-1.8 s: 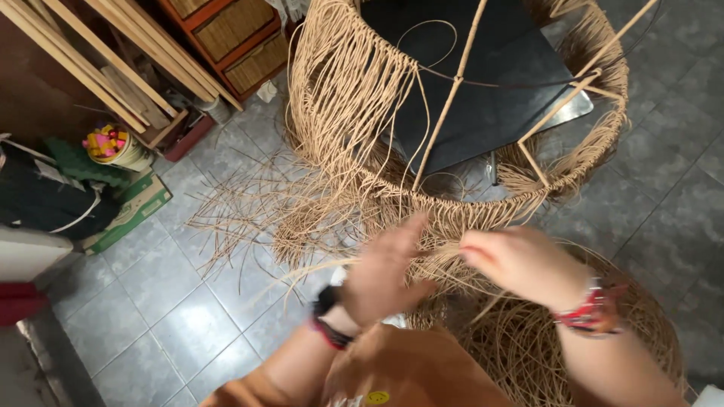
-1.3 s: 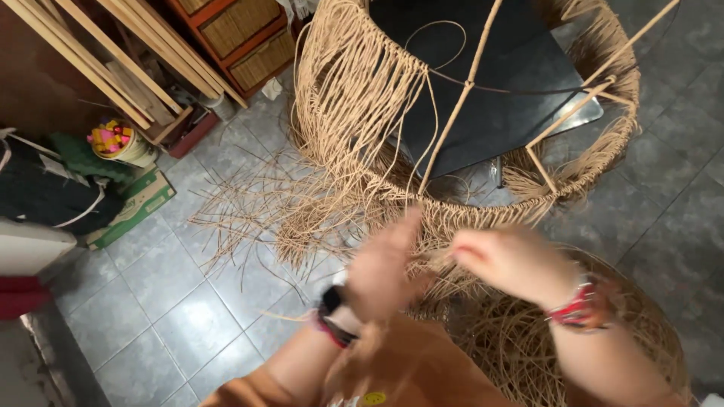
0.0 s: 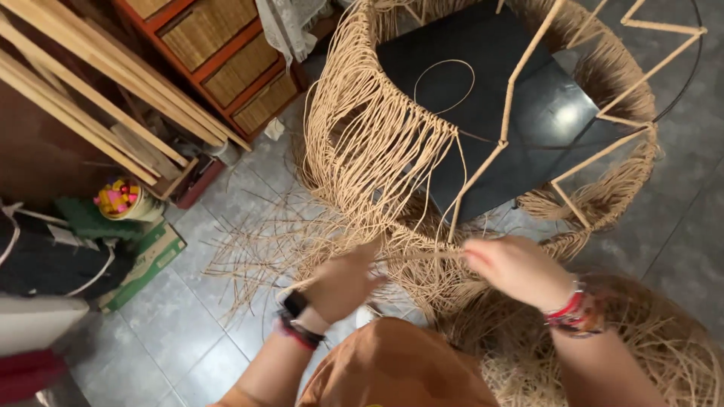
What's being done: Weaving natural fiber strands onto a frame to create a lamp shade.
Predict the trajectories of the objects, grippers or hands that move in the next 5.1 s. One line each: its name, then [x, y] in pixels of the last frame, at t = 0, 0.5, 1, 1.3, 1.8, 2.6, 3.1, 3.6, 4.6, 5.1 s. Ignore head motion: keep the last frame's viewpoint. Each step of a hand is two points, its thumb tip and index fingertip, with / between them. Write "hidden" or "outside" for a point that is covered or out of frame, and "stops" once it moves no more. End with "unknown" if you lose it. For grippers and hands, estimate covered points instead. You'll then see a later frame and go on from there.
tan fiber strand: [423, 256] [442, 222] [458, 196] [480, 172] [443, 116] [487, 170] [479, 163] [464, 173] [463, 165] [463, 171]
left hand: [381, 273]/[389, 250] [415, 221]/[416, 218] [427, 200]/[428, 199] [458, 180]/[458, 154] [470, 165]/[457, 128] [486, 161]/[483, 162] [488, 186]/[480, 176] [461, 205]/[464, 199] [475, 202]/[485, 214] [472, 223]/[476, 234]
right hand: [469, 262]/[458, 252] [482, 229]/[465, 226] [499, 200]/[482, 195] [512, 172]/[499, 171] [473, 125]/[473, 126] [484, 191]/[489, 191] [489, 177]/[484, 179] [475, 170]/[473, 171] [468, 174]/[464, 169] [468, 172]/[462, 166]

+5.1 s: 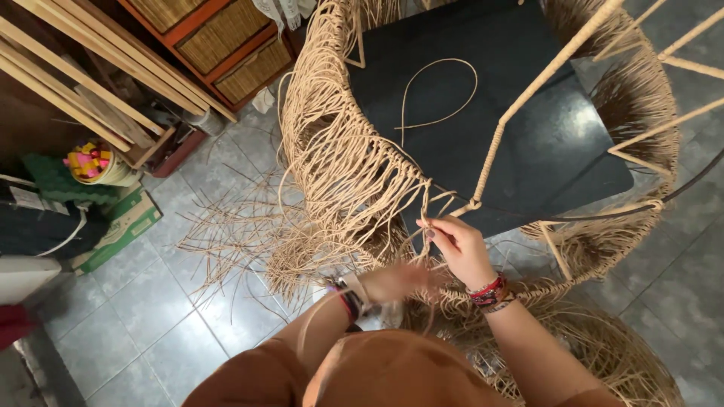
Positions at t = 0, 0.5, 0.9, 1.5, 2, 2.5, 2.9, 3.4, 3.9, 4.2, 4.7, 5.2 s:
tan fiber strand: [425, 226] [422, 224] [421, 219] [419, 214] [419, 216] [417, 211] [410, 215] [434, 202] [429, 182] [422, 182] [426, 209] [392, 217]
left hand: [425, 289]/[427, 302] [402, 314]/[395, 322] [422, 268]/[431, 279] [415, 244]/[432, 242] [422, 260]/[431, 255] [410, 255]/[415, 259] [398, 234]/[399, 220] [438, 169]/[433, 169] [434, 129]/[429, 132] [421, 146]/[423, 143] [416, 214]/[419, 235] [372, 257]/[381, 231]
right hand: [429, 229]/[424, 221] [426, 226]/[420, 220] [424, 227]/[419, 219] [420, 226]/[417, 218] [416, 227]/[413, 217] [416, 222]/[411, 212] [412, 225]/[405, 220] [440, 231]/[425, 226] [434, 246]/[422, 249] [429, 250]/[417, 250] [435, 238]/[432, 237] [425, 193]/[429, 180]

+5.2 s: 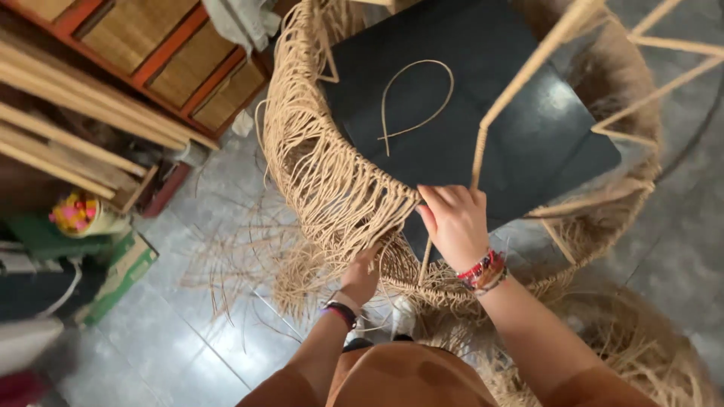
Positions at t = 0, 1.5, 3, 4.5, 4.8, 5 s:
left hand: [377, 270]/[381, 242] outside outside outside outside outside
right hand: [419, 204]/[420, 191] outside outside outside outside outside

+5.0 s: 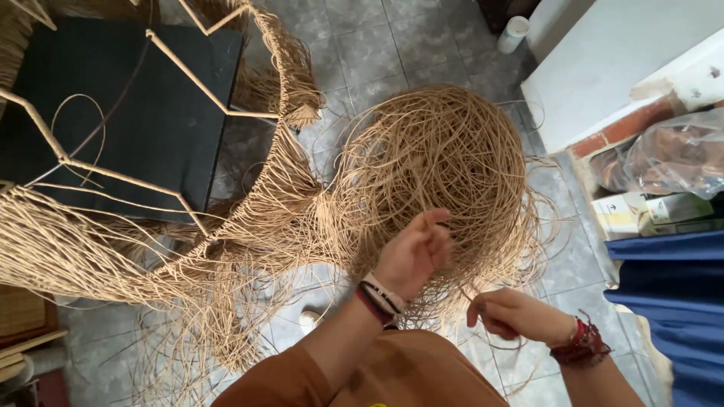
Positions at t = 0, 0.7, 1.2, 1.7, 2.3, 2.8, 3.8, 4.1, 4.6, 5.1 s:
tan fiber strand: [464, 294] [474, 291] [476, 291] [345, 235] [173, 314] [94, 332] [110, 346] [74, 333] [78, 338] [72, 320]
left hand: [442, 242]/[458, 231] [456, 306]/[458, 319] [440, 299]/[454, 300] [357, 243]/[364, 262] [106, 333]/[133, 310] [6, 354]/[50, 330] [87, 388]/[4, 355] [23, 400]/[28, 381] outside/[42, 381] [23, 389]/[27, 365]
right hand: [479, 297]/[467, 314] [488, 238]/[463, 245] [474, 234]/[454, 244] [357, 221]/[336, 220] [207, 317]/[234, 334] [163, 325]/[181, 336] [152, 326]/[174, 328] [137, 307]/[158, 308] [121, 316]/[144, 314] [134, 288]/[150, 291]

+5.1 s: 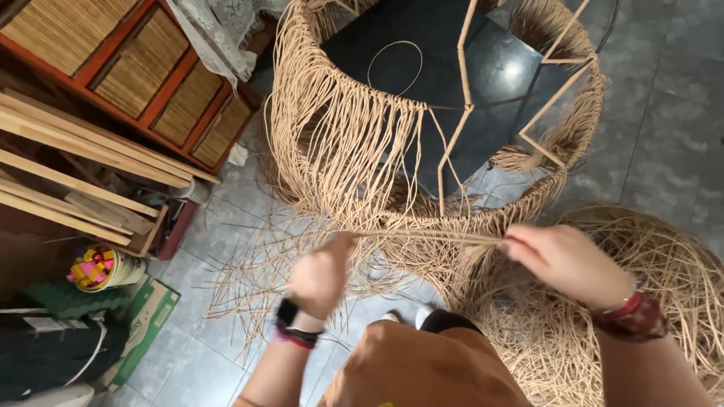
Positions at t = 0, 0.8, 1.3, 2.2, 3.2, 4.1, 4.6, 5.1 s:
tan fiber strand: [428, 235] [461, 179] [439, 161] [423, 96] [430, 119] [463, 123] [461, 135] [450, 136]
left hand: [354, 254]/[367, 239] [471, 202]/[459, 163] [393, 171]/[400, 168] [446, 139]/[430, 107] [445, 129]/[432, 113] [470, 128]/[465, 135] [462, 149]/[459, 143] [457, 156]/[454, 168]
right hand: [503, 252]/[501, 260] [474, 197]/[456, 196] [499, 149]/[476, 149] [446, 90]/[446, 89] [445, 109]/[439, 101] [466, 152]/[472, 155] [475, 146]/[468, 147] [461, 142]/[457, 138]

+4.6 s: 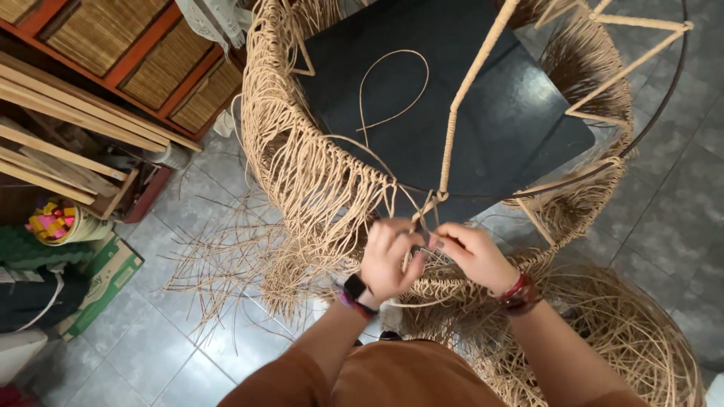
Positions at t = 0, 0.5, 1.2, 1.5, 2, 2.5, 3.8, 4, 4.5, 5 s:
tan fiber strand: [427, 224] [411, 226] [404, 225] [403, 228] [404, 224] [400, 222] [395, 213] [395, 213] [390, 217] [398, 206]
left hand: [423, 244]/[420, 236] [411, 258]/[408, 264] [420, 271]/[423, 282] [424, 286]/[418, 318] [403, 310]/[401, 313] [404, 307]/[401, 322] [393, 270]/[395, 278] [381, 292]/[377, 299] [374, 261]/[367, 262] [399, 209]/[394, 212]
right hand: [440, 240]/[432, 240] [423, 237]/[418, 232] [411, 230]/[407, 229] [413, 228]/[407, 225] [407, 228]/[401, 223] [401, 227]/[398, 222] [400, 229]/[397, 215] [398, 229]/[396, 216] [396, 229]/[394, 216] [409, 221]/[403, 219]

